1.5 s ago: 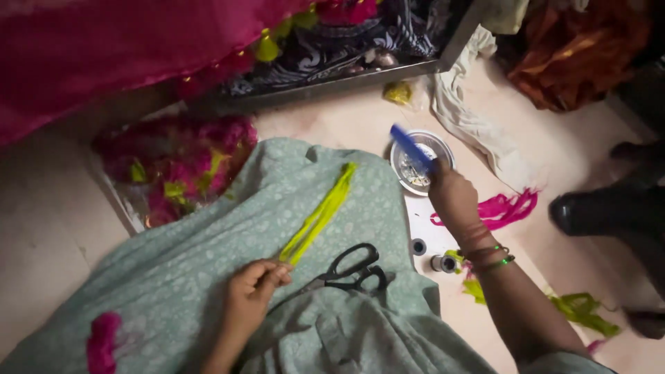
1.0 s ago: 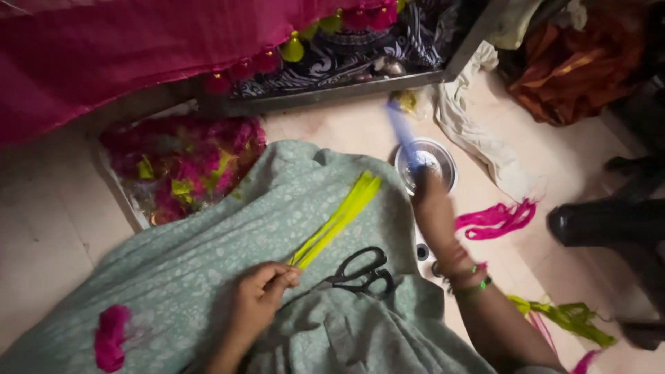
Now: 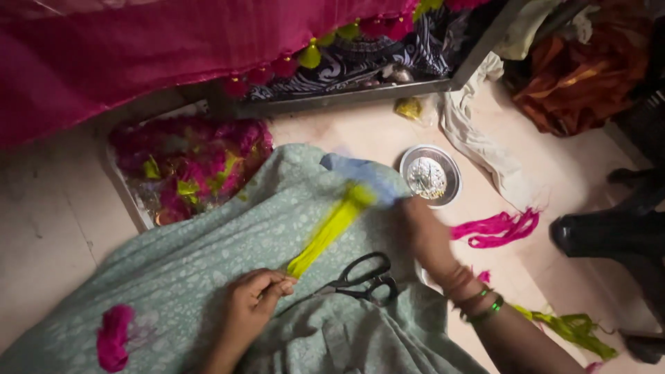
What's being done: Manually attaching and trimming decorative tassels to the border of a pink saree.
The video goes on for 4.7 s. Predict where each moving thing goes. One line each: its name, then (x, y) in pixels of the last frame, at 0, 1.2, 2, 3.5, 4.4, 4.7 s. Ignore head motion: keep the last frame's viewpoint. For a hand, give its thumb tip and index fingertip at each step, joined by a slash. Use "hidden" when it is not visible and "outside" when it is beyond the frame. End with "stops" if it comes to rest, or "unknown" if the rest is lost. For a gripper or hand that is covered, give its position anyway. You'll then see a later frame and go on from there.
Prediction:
blue plastic comb: (369, 177) (320, 255) (423, 179) (310, 301) stops
lime green thread bundle: (329, 231) (331, 223) (328, 231) (315, 194) (299, 185) (292, 189)
pink saree with lotus pattern: (146, 47) (146, 47) (146, 47) (217, 20) (209, 26) (196, 16)
left hand: (282, 281)/(287, 281) (272, 281)/(277, 280) (266, 279)/(270, 276) (286, 163)/(290, 151) (285, 181)/(285, 168) (282, 177)/(282, 166)
right hand: (411, 218)/(404, 205) (381, 267)/(368, 248) (445, 207)/(448, 201) (319, 164)/(315, 162) (321, 166)/(310, 165) (311, 164)/(303, 168)

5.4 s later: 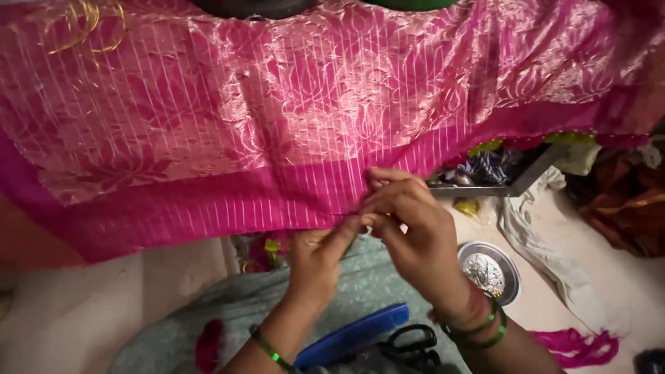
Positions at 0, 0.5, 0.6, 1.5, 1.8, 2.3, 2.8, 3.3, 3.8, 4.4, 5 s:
blue plastic comb: (353, 336) (353, 336) (353, 336) (353, 336) (353, 336) (353, 336) (353, 336) (400, 235) (400, 238) (398, 247) (343, 341)
lime green thread bundle: (353, 241) (347, 240) (347, 235) (447, 164) (360, 271) (337, 229) (341, 247) (337, 226) (333, 227) (332, 231) (336, 262)
pink saree with lotus pattern: (332, 119) (327, 117) (327, 112) (324, 114) (325, 115) (313, 105) (310, 127) (319, 104) (322, 98) (323, 102) (317, 106)
left hand: (352, 221)/(361, 225) (341, 217)/(359, 225) (338, 215)/(356, 220) (342, 223)/(346, 222) (338, 228)/(344, 220) (332, 225)/(339, 222) (347, 209)/(345, 202) (343, 205)/(344, 209) (340, 203)/(345, 211) (340, 201)/(342, 211) (339, 237)/(346, 235)
right hand: (364, 222)/(366, 213) (378, 193)/(387, 192) (381, 186)/(385, 188) (586, 115)/(567, 103) (421, 352)/(415, 339) (339, 203)/(326, 200) (358, 268)/(375, 244) (399, 250)/(374, 228) (386, 249)/(358, 243) (387, 263)/(364, 251) (339, 208)/(330, 213)

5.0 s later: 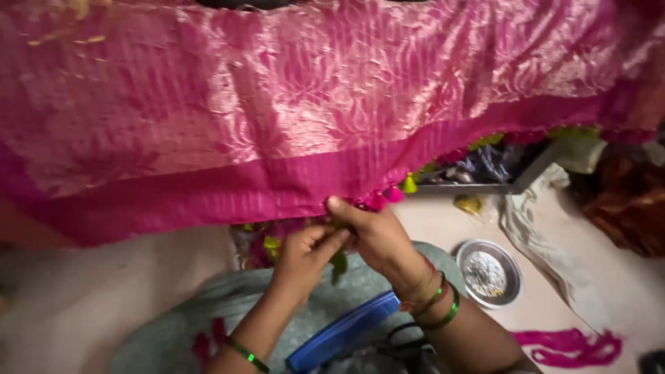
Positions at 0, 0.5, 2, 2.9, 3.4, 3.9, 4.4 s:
lime green thread bundle: (339, 255) (338, 223) (341, 243) (338, 250) (341, 225) (335, 257) hidden
thin gold thread strand: hidden hidden (277, 165) (337, 232) (349, 242) (327, 218) hidden
left hand: (343, 230)/(349, 229) (341, 217)/(344, 211) (345, 211)/(347, 227) (344, 216)/(351, 219) (337, 206)/(349, 209) (347, 224)/(344, 224) (327, 214)/(325, 207)
right hand: (342, 201)/(333, 206) (350, 214)/(347, 195) (322, 189)/(316, 186) (353, 254)/(330, 226) (364, 254)/(362, 244) (353, 207)/(338, 203) (329, 193)/(330, 190)

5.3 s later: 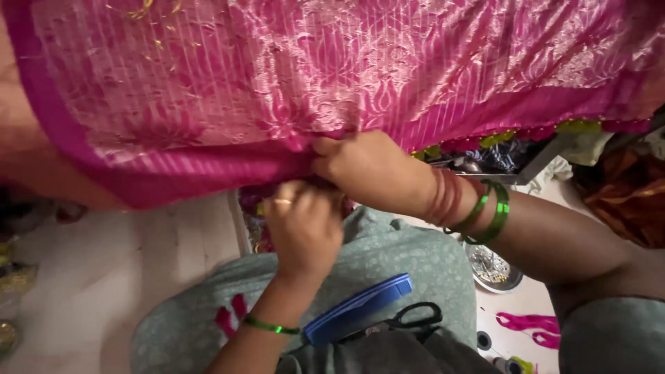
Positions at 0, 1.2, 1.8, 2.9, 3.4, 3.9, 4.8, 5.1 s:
lime green thread bundle: hidden (347, 229) (339, 209) (366, 224) (359, 211) (359, 201) stops
pink saree with lotus pattern: (343, 78) (342, 88) (351, 89) (345, 90) (344, 88) (344, 88) (340, 85) (338, 89)
left hand: (343, 198)/(337, 190) (353, 198)/(354, 195) (359, 196)/(352, 197) (350, 199)/(347, 195) (357, 202)/(357, 199) (369, 213)/(364, 204) (346, 184)/(343, 186) (352, 186)/(353, 187)
right hand: (338, 177)/(329, 172) (370, 186)/(371, 182) (368, 188)/(364, 192) (372, 200)/(366, 180) (376, 198)/(375, 187) (373, 201)/(372, 198) (391, 196)/(372, 187) (381, 201)/(375, 193)

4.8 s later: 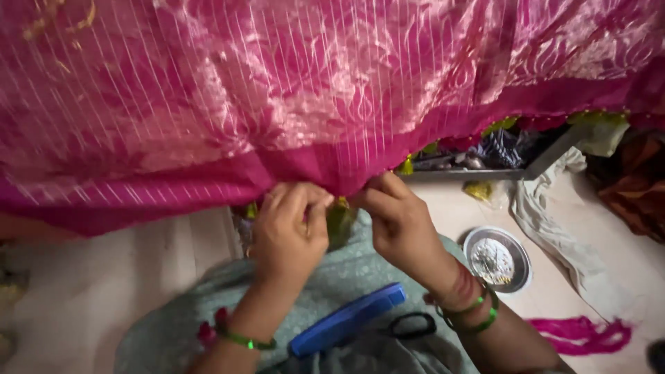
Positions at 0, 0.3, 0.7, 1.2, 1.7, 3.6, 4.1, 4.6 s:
black-handled scissors: (395, 331) (395, 331) (395, 331) (395, 331) (395, 331) (475, 343) (424, 272) (446, 243)
lime green thread bundle: (339, 220) (338, 215) (334, 229) (326, 240) (337, 235) (332, 203) (335, 232) (330, 196)
pink saree with lotus pattern: (317, 93) (318, 96) (309, 98) (315, 97) (318, 95) (315, 94) (315, 94) (305, 84)
thin gold thread strand: (342, 201) (344, 207) (335, 211) (329, 210) (343, 216) (335, 195) (328, 204) hidden
left hand: (324, 203)/(321, 205) (333, 202)/(334, 203) (332, 212)/(323, 209) (325, 212)/(320, 213) (333, 219)/(329, 216) (331, 209)/(331, 207) (319, 211)/(317, 212) (336, 177)/(336, 176)
right hand: (374, 215)/(352, 206) (363, 221)/(356, 213) (346, 207)/(342, 184) (342, 215)/(334, 198) (357, 218)/(349, 205) outside (468, 321)/(465, 310) (472, 289)/(473, 270)

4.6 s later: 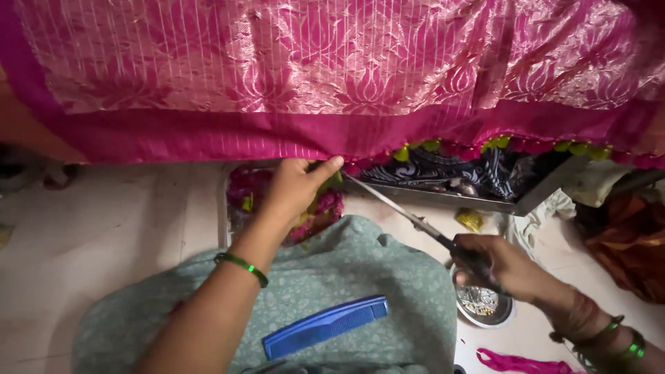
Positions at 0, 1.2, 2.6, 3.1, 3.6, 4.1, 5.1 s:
black-handled scissors: (431, 233) (406, 198) (373, 336) stops
lime green thread bundle: (330, 181) (324, 219) (340, 218) (322, 216) (310, 216) (303, 211) (303, 205)
pink saree with lotus pattern: (322, 73) (330, 74) (320, 91) (313, 90) (309, 88) (320, 77) (313, 92)
left hand: (338, 162)/(338, 163) (327, 189)/(332, 191) (308, 178)/(314, 174) (311, 198)/(317, 190) (310, 200)/(310, 196) (302, 182)/(315, 184) (305, 181)/(315, 191)
right hand: (451, 282)/(455, 267) (438, 244)/(445, 222) (343, 212)/(342, 199) (344, 206)/(336, 202) (340, 196)/(335, 198) (326, 198)/(333, 189) (330, 182)/(330, 176)

